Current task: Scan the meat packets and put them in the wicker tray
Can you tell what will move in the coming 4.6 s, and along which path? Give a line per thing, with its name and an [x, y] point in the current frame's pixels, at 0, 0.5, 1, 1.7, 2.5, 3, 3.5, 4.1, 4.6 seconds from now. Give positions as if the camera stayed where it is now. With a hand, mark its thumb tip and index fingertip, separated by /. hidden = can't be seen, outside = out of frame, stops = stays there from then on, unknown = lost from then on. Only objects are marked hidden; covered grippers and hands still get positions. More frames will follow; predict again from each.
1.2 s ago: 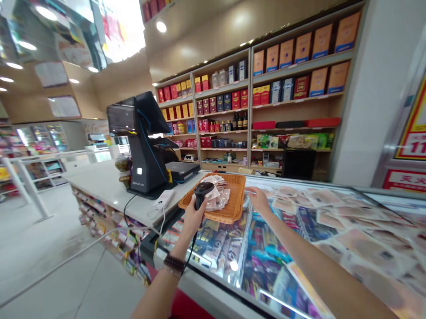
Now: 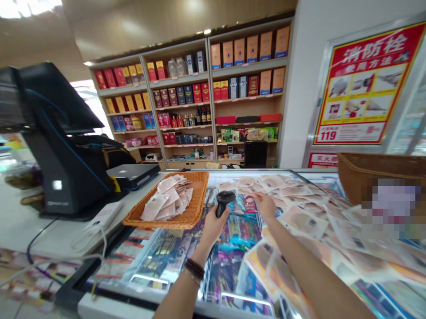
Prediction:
black handheld barcode scanner: [224, 200] [223, 200] [223, 198] [228, 200] [209, 189] [168, 203] [116, 221] [205, 188] [226, 196]
small white meat packet: [246, 191] [244, 194] [245, 203] [247, 195] [246, 195] [188, 187] [152, 207] stops
left hand: [230, 206]/[225, 214] [230, 206]/[224, 213] [230, 205]/[223, 213] [236, 209]/[227, 215] [217, 196]/[211, 204] unknown
right hand: [254, 194]/[252, 195] [246, 198]/[252, 193] [249, 204]/[251, 202] [252, 195]/[257, 198] [250, 195]/[254, 196] [193, 187]/[196, 187] [180, 203]/[173, 196] [265, 192]/[262, 186] [279, 199]/[289, 192]

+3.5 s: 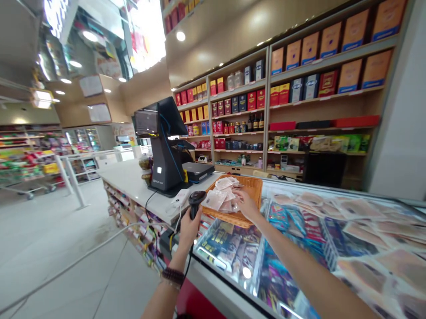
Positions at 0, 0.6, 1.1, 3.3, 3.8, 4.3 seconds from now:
black handheld barcode scanner: [196, 200] [266, 192] [286, 206] [296, 212] [294, 210] [253, 187]
left hand: [203, 204]/[199, 212] [276, 200]/[266, 208] [297, 215]/[287, 222] [305, 222]/[292, 228] [305, 222]/[293, 226] [262, 195]/[255, 201]
right hand: [236, 201]/[229, 193] [342, 216]/[338, 208] [370, 232]/[392, 228] [311, 209]/[313, 211] [312, 212]/[313, 213] unknown

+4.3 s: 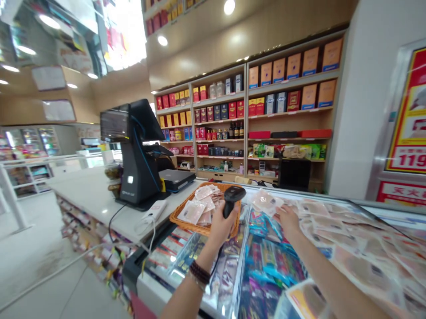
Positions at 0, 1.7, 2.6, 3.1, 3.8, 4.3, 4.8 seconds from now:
black handheld barcode scanner: [232, 197] [262, 215] [262, 215] [270, 222] [266, 220] [228, 195] hidden
small white meat packet: hidden [325, 230] [276, 219] [276, 215] [279, 218] [266, 196] [203, 198]
left hand: [240, 206]/[234, 212] [273, 222]/[262, 231] [270, 224]/[262, 232] [279, 231]/[267, 238] [275, 228]/[264, 236] [236, 203]/[229, 210] unknown

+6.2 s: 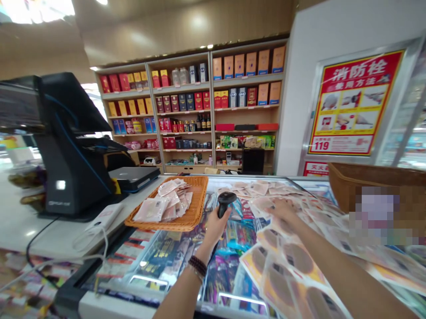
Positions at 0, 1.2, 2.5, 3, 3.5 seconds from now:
black handheld barcode scanner: [225, 200] [229, 204] [173, 191] [149, 206] [200, 195]
small white meat packet: [266, 204] [243, 193] [226, 187] [178, 213] [178, 213]
left hand: [233, 208]/[226, 216] [235, 211]/[227, 220] [181, 198]/[176, 208] [158, 210]/[154, 222] [207, 200]/[201, 211]
right hand: [262, 204]/[274, 205] [246, 196]/[251, 200] [225, 187]/[231, 189] [199, 196]/[198, 196] [244, 199]/[245, 201]

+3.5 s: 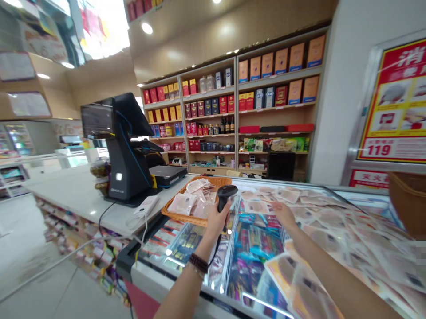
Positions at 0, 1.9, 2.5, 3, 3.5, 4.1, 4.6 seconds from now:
black handheld barcode scanner: [225, 194] [253, 210] [219, 187] [172, 196] [177, 200] [246, 198] [248, 206]
small white meat packet: hidden [270, 199] [254, 190] [197, 184] stops
small white meat packet: hidden hidden hidden hidden hidden [298, 212] [264, 209]
left hand: [233, 200]/[226, 209] [261, 218]/[252, 223] [225, 193]/[221, 201] [179, 200]/[176, 210] [184, 205]/[179, 217] [255, 205]/[247, 213] [256, 213]/[249, 219]
right hand: [270, 204]/[271, 206] [274, 196]/[282, 204] [254, 192]/[261, 192] [201, 186]/[203, 181] [239, 197]/[237, 195] [297, 208]/[311, 211] [263, 199]/[271, 203]

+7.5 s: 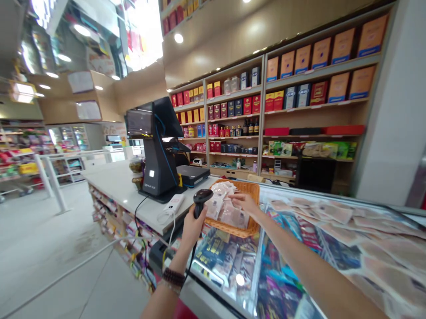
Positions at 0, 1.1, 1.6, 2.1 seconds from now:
small white meat packet: hidden [320, 227] [310, 231] [308, 222]
right hand: [229, 200]/[230, 199] [323, 232]/[322, 232] [309, 236]/[318, 227] [306, 226]/[312, 215]

